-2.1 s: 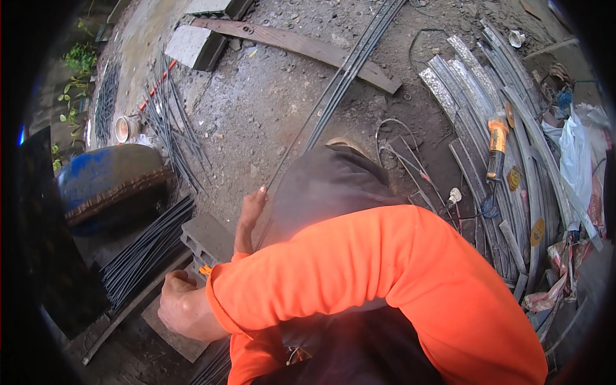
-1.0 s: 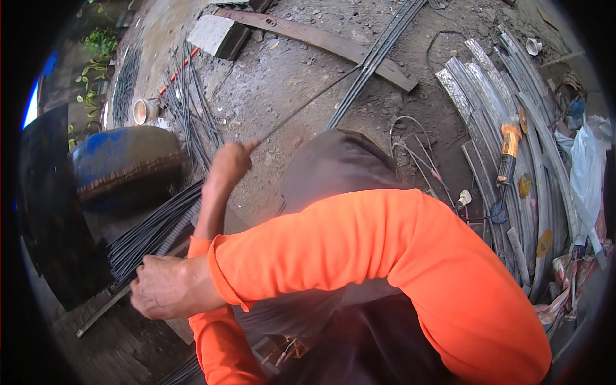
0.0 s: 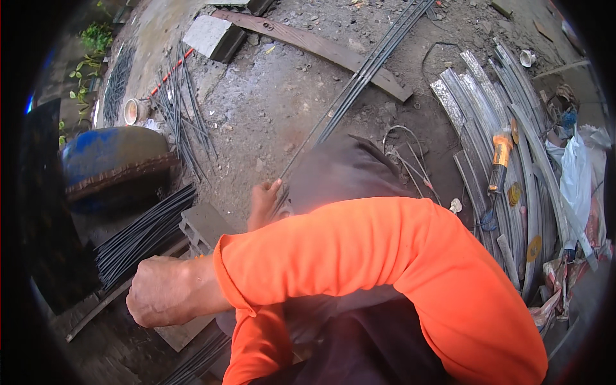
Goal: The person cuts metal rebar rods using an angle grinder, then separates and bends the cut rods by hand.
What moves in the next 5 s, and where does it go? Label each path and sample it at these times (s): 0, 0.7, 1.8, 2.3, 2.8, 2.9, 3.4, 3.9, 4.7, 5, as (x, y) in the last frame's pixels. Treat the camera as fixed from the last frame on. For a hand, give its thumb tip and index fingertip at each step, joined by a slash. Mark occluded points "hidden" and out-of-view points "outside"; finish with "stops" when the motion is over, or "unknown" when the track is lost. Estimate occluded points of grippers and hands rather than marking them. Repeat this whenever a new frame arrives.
short cut rebar rod: (282, 177) (234, 161) hidden hidden hidden hidden hidden hidden hidden hidden
left hand: (275, 183)/(270, 189) (234, 167)/(229, 168) (219, 183)/(222, 189) (279, 189)/(270, 185) (286, 188)/(282, 188) (284, 186)/(281, 188) (285, 186)/(283, 191) (283, 184)/(278, 189) (274, 193)/(275, 198) (271, 190)/(268, 200)
right hand: (167, 310)/(162, 303) (163, 321)/(158, 316) (214, 306)/(208, 299) (214, 309)/(206, 303) (217, 311)/(206, 307) (218, 311)/(203, 306) (214, 312)/(201, 303) (226, 314)/(213, 304) (206, 320)/(195, 309) (204, 318)/(192, 309)

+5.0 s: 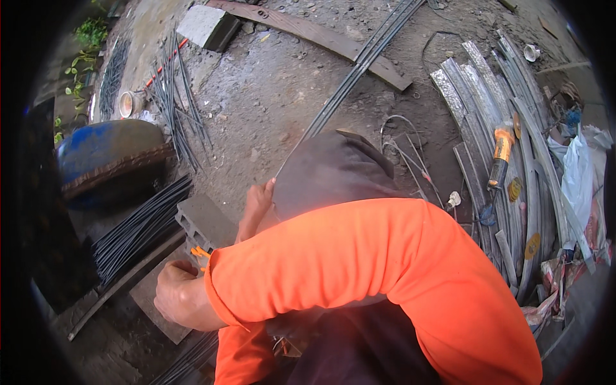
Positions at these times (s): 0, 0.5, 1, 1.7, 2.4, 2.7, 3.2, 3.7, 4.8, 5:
short cut rebar rod: (276, 177) (268, 168) (247, 142) (271, 159) (268, 166) (269, 171) (236, 128) (285, 178) hidden hidden
left hand: (272, 179)/(268, 188) (264, 170)/(257, 192) (245, 142)/(229, 174) (264, 161)/(256, 187) (263, 167)/(261, 185) (267, 168)/(264, 185) (240, 128)/(222, 145) (285, 182)/(287, 193) (294, 186)/(281, 181) (293, 180)/(281, 177)
right hand: (200, 308)/(188, 299) (186, 318)/(180, 313) (162, 316)/(157, 313) (175, 300)/(171, 297) (176, 310)/(167, 305) (183, 306)/(174, 303) (205, 307)/(192, 300) (235, 291)/(224, 276) (243, 283)/(236, 275) (243, 275)/(236, 271)

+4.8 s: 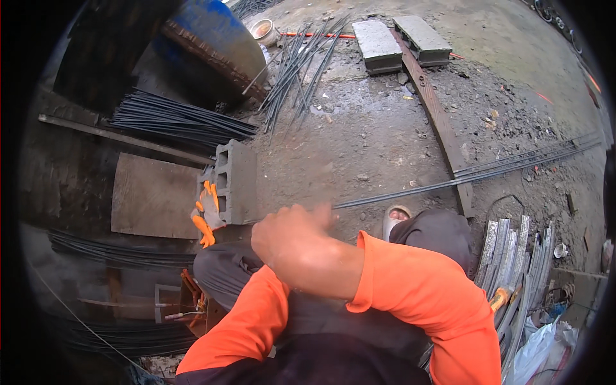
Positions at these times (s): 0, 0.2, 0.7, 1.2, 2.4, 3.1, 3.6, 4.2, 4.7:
short cut rebar rod: (337, 205) (332, 207) (333, 205) (328, 202) (324, 204) (367, 154) (336, 193) (360, 143) (340, 210)
left hand: (339, 216)/(331, 204) (341, 211)/(334, 201) (333, 205)/(328, 204) (330, 203)/(322, 206) (330, 199)/(316, 209) (368, 157)/(338, 150) (333, 191)/(317, 197) (365, 146)/(337, 140) (336, 205)/(325, 215)
right hand: (283, 254)/(278, 242) (281, 247)/(275, 238) (266, 231)/(265, 222) (260, 248)/(260, 232) (257, 251)/(250, 234) (251, 288)/(239, 276) (261, 278)/(257, 265) (263, 275)/(270, 265) (270, 275)/(267, 256)

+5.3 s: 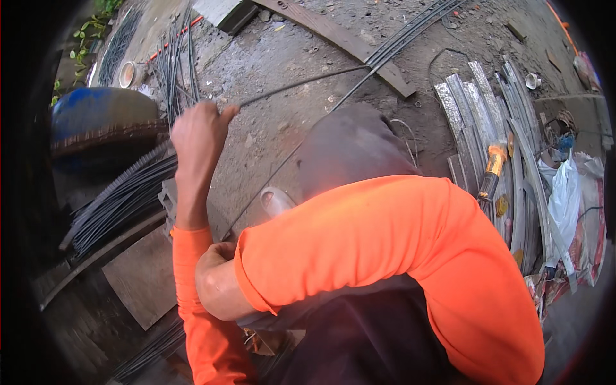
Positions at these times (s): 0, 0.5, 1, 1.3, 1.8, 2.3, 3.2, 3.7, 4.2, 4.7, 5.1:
short cut rebar rod: (237, 106) (256, 178) (156, 117) hidden hidden hidden hidden hidden hidden hidden hidden
short cut rebar rod: (281, 166) (281, 166) (281, 166) (278, 167) (282, 163) (276, 169) (306, 134) (267, 153) (262, 141) (260, 149) (249, 144)
left hand: (235, 115)/(212, 128) (249, 180)/(255, 194) (167, 111)/(159, 115) (289, 168)/(273, 159) (277, 170)/(271, 172) (271, 171)/(269, 180) (262, 185)/(263, 196) (248, 173)/(237, 188) (243, 157)/(233, 165) (245, 165)/(236, 174) (243, 152)/(231, 162)
right hand: (252, 295)/(241, 281) (254, 295)/(241, 285) (248, 267)/(243, 263) (257, 279)/(248, 273) (244, 288)/(234, 270) (252, 283)/(239, 267) (297, 117)/(309, 110) (294, 106)/(306, 115) (299, 86)/(305, 106) (334, 123)/(333, 131) unknown

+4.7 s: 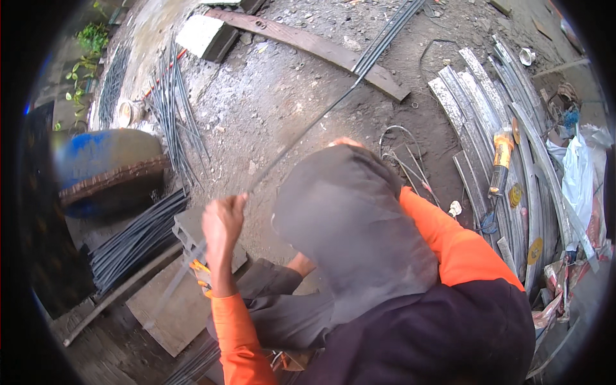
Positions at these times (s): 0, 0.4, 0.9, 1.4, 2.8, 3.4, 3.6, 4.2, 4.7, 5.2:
short cut rebar rod: (250, 188) (221, 208) hidden hidden hidden hidden hidden hidden hidden hidden
left hand: (246, 197)/(238, 206) (240, 186)/(231, 197) (205, 203)/(206, 209) (233, 251)/(212, 220) unknown

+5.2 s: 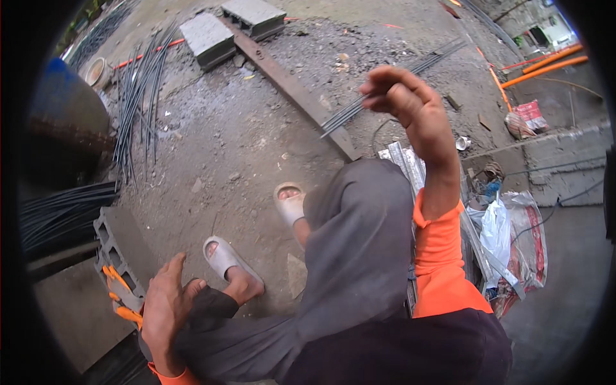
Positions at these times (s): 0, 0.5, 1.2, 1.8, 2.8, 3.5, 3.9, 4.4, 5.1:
bundle of long rebar rods: (399, 77) (399, 77) (371, 93) (372, 96) (281, 141) (259, 170) (246, 166) (247, 151) (223, 201)
left hand: (200, 286)/(180, 254) (198, 290)/(180, 260) (191, 271)/(182, 252) (193, 274)/(179, 252) (225, 196)/(217, 187) (261, 196)/(256, 203) (205, 234)/(199, 245) (225, 223)/(216, 227) (218, 226)/(213, 228)
right hand: (382, 98)/(366, 81) (351, 116)/(352, 124) (362, 108)/(359, 112) (364, 116)/(360, 119) (299, 167)/(294, 177) (318, 140)/(313, 141) (264, 176)/(256, 186) (323, 129)/(309, 133) (319, 134)/(313, 135)

